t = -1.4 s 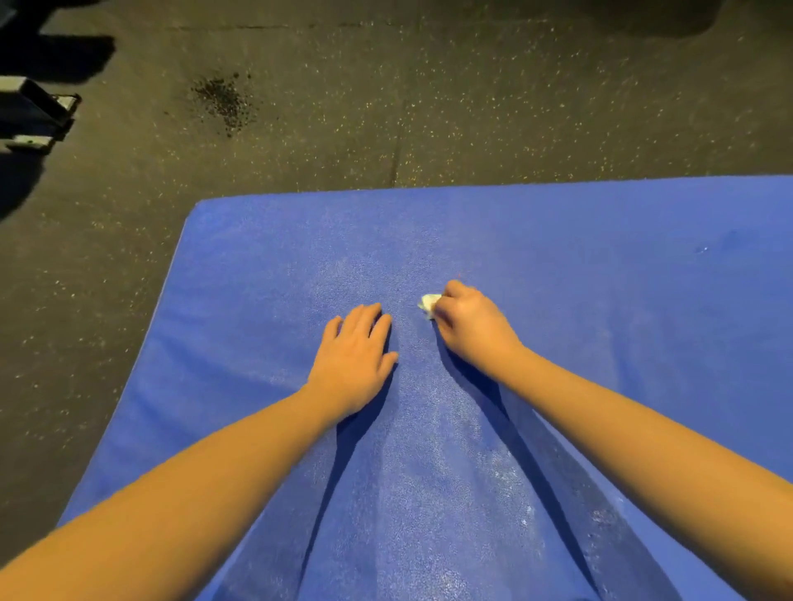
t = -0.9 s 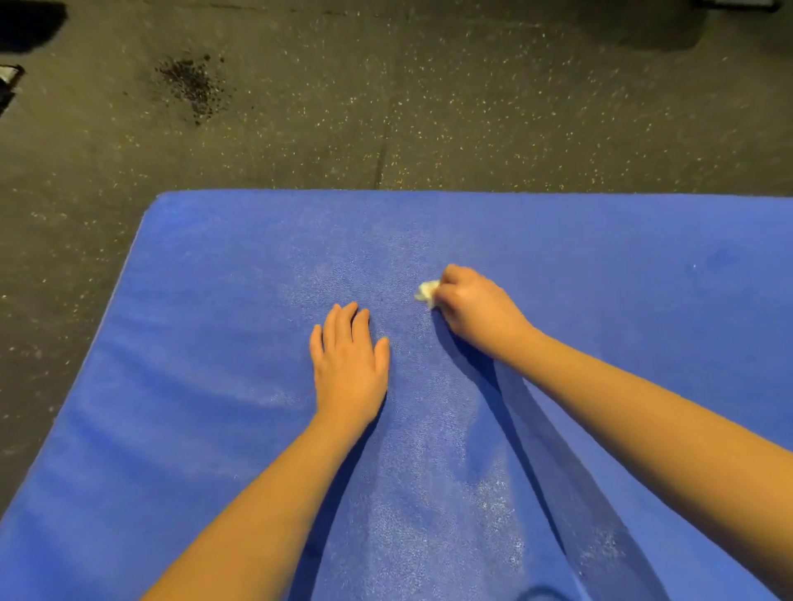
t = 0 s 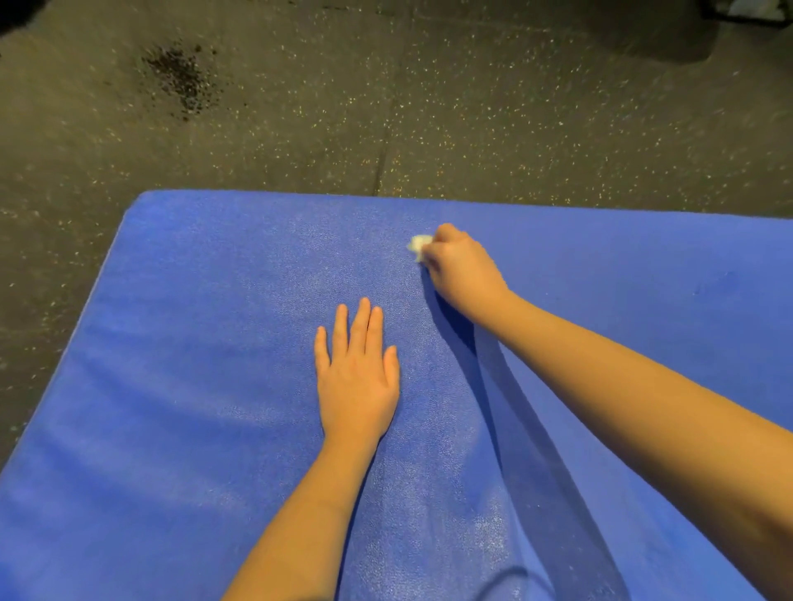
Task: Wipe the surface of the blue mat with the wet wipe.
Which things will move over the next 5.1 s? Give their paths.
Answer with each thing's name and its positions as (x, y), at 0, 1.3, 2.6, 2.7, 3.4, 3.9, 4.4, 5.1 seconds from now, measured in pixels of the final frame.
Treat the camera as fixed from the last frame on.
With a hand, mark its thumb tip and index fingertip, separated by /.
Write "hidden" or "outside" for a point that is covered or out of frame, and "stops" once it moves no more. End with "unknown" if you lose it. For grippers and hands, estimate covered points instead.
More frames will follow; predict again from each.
crumpled white wet wipe: (421, 247) (487, 243) (471, 373) (484, 372) (519, 453) (436, 576) (446, 535) outside
left hand: (387, 347)/(371, 314) (387, 345)/(370, 314) (395, 420)/(380, 383) (391, 426)/(376, 390) (411, 505)/(399, 438) outside/(400, 499) outside/(393, 496) (392, 598)/(393, 495)
right hand: (432, 261)/(440, 265) (497, 261)/(496, 267) (484, 374)/(489, 379) (498, 381)/(501, 394) (532, 464)/(535, 471) outside/(456, 600) (473, 545)/(467, 551) outside

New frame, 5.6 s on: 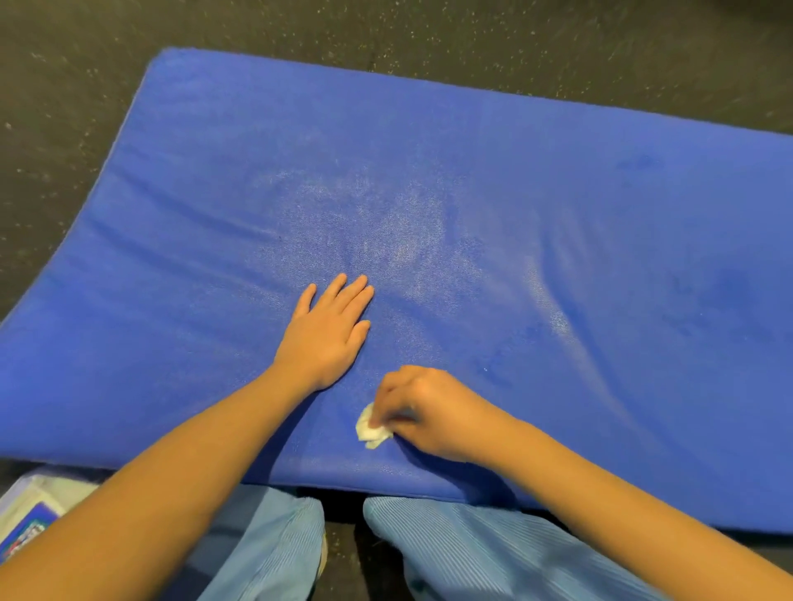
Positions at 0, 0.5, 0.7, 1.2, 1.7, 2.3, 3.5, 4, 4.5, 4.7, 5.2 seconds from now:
crumpled white wet wipe: (373, 426) (385, 457) (467, 459) (439, 432) (473, 343) (438, 321) (485, 245) (438, 255) (473, 212) (436, 226) (481, 191)
left hand: (366, 319)/(370, 282) (365, 316)/(367, 280) (365, 317)/(368, 280) (386, 326)/(371, 287) (387, 327)/(371, 287) (388, 326)/(372, 287) (399, 286)/(387, 255) (403, 278)/(388, 254) (403, 254)/(390, 233) stops
right hand: (388, 424)/(375, 429) (397, 458)/(382, 458) (479, 460)/(465, 460) (451, 446)/(443, 447) (481, 348)/(481, 349) (446, 328)/(449, 328) (497, 252)/(498, 261) (452, 277)/(453, 277) (489, 220)/(487, 218) (452, 238)/(441, 230) (484, 194)/(493, 211)

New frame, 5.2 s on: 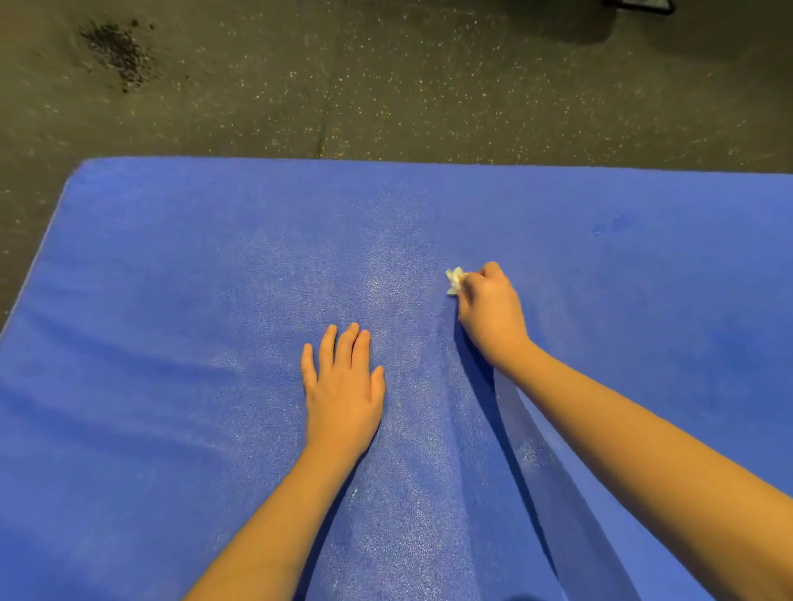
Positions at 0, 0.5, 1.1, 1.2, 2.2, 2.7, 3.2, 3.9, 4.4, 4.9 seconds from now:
crumpled white wet wipe: (456, 281) (421, 304) (465, 239) (430, 260) (438, 183) (458, 173) (481, 202) (467, 289) (471, 351) (509, 374)
left hand: (377, 367)/(361, 342) (375, 326)/(361, 302) (387, 289)/(373, 264) (387, 288)/(373, 264) (387, 287)/(373, 261) (386, 287)/(372, 261) (386, 289)/(372, 263) (394, 320)/(379, 291) (392, 333)/(377, 304) (401, 364)/(392, 318)
right hand: (460, 285)/(471, 301) (430, 316)/(439, 315) (468, 242)/(478, 259) (444, 281)/(444, 278) (450, 200)/(450, 205) (466, 177)/(468, 184) (485, 220)/(487, 226) (464, 295)/(472, 304) (472, 361)/(478, 366) (513, 377)/(516, 386)

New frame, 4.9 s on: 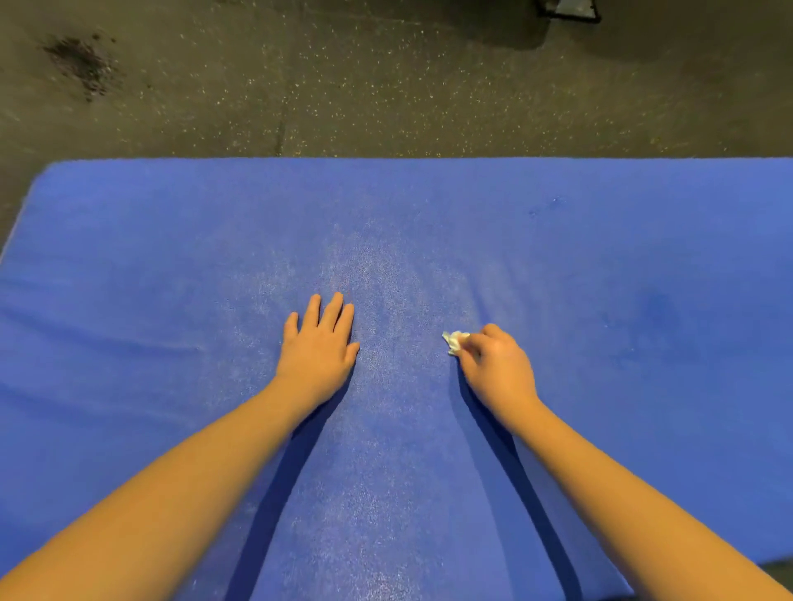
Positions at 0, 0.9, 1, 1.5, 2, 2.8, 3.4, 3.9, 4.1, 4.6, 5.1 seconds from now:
crumpled white wet wipe: (456, 342) (436, 496) (456, 476) (456, 543) (555, 542) (454, 530) outside outside (334, 528) (310, 549) (334, 503)
blue padded gym mat: (452, 332) (452, 332) (452, 332) (452, 332) (452, 332) (413, 318) (365, 344) stops
left hand: (357, 338)/(348, 298) (362, 570)/(359, 489) (368, 585)/(361, 488) outside/(383, 497) outside/(392, 510) outside/(198, 594) outside/(160, 560) (236, 530)/(248, 459) (234, 529)/(245, 460) (236, 520)/(244, 461) (237, 517)/(243, 463)
right hand: (459, 343)/(464, 353) (439, 500)/(437, 501) (461, 473)/(456, 473) (459, 553)/(449, 548) (559, 556)/(553, 538) (487, 565)/(451, 532) outside outside (332, 543)/(335, 541) (317, 568)/(317, 562) (350, 512)/(345, 518)

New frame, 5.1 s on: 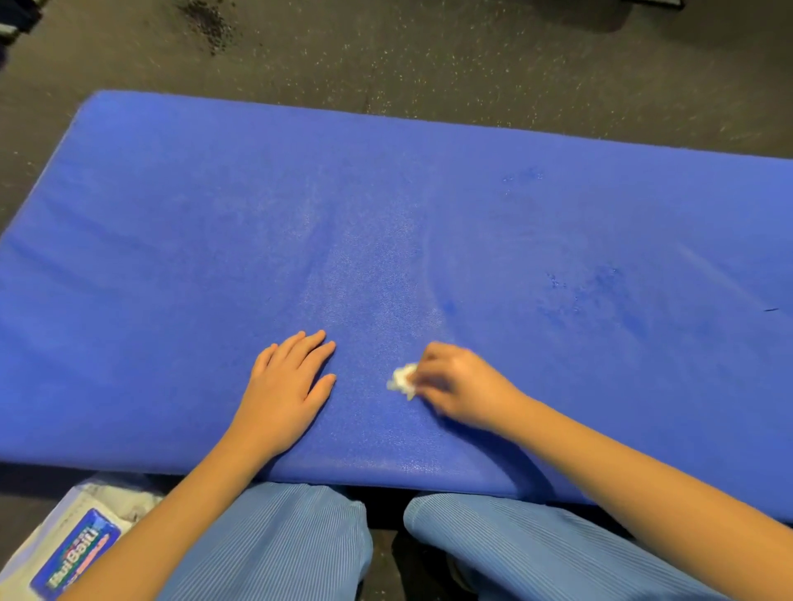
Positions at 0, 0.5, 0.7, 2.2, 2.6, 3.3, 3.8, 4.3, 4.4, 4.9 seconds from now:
crumpled white wet wipe: (404, 379) (445, 303) (405, 341) (417, 306) (402, 285) (423, 244) (426, 219) (455, 184) (450, 183) (420, 190)
left hand: (331, 374)/(328, 348) (331, 375)/(328, 350) (332, 373)/(329, 349) (361, 316)/(359, 288) (358, 327)/(351, 307) (362, 299)/(354, 280) (372, 278)/(362, 262) (390, 210)/(369, 210) (390, 208)/(371, 213) (390, 196)/(376, 184)
right hand: (417, 386)/(411, 392) (459, 310)/(458, 312) (418, 354)/(425, 360) (419, 314)/(427, 319) (411, 297)/(412, 297) (425, 245)/(426, 254) (434, 228)/(446, 234) (460, 187)/(466, 199) (451, 189)/(457, 200) (426, 195)/(438, 204)

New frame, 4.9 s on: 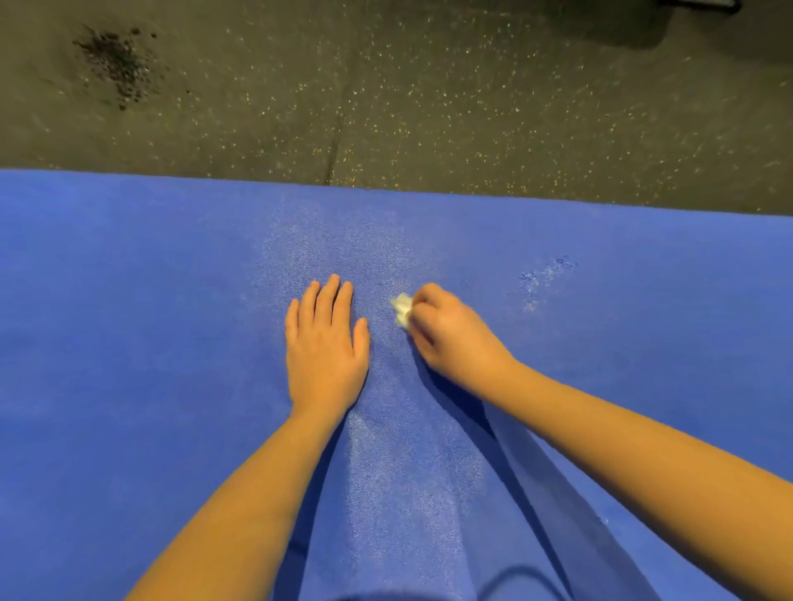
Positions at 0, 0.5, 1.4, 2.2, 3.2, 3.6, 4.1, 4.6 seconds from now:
crumpled white wet wipe: (403, 310) (430, 236) (464, 210) (447, 280) (450, 348) (450, 383) (509, 364) (459, 434)
left hand: (360, 318)/(343, 292) (354, 317)/(340, 288) (353, 318)/(339, 289) (354, 317)/(340, 288) (379, 356)/(361, 322) stops
right hand: (411, 318)/(429, 330) (447, 242)/(444, 255) (473, 220)/(476, 230) (464, 295)/(468, 301) (466, 357)/(464, 361) (464, 394)/(465, 400) (520, 378)/(517, 384) (477, 447)/(467, 452)

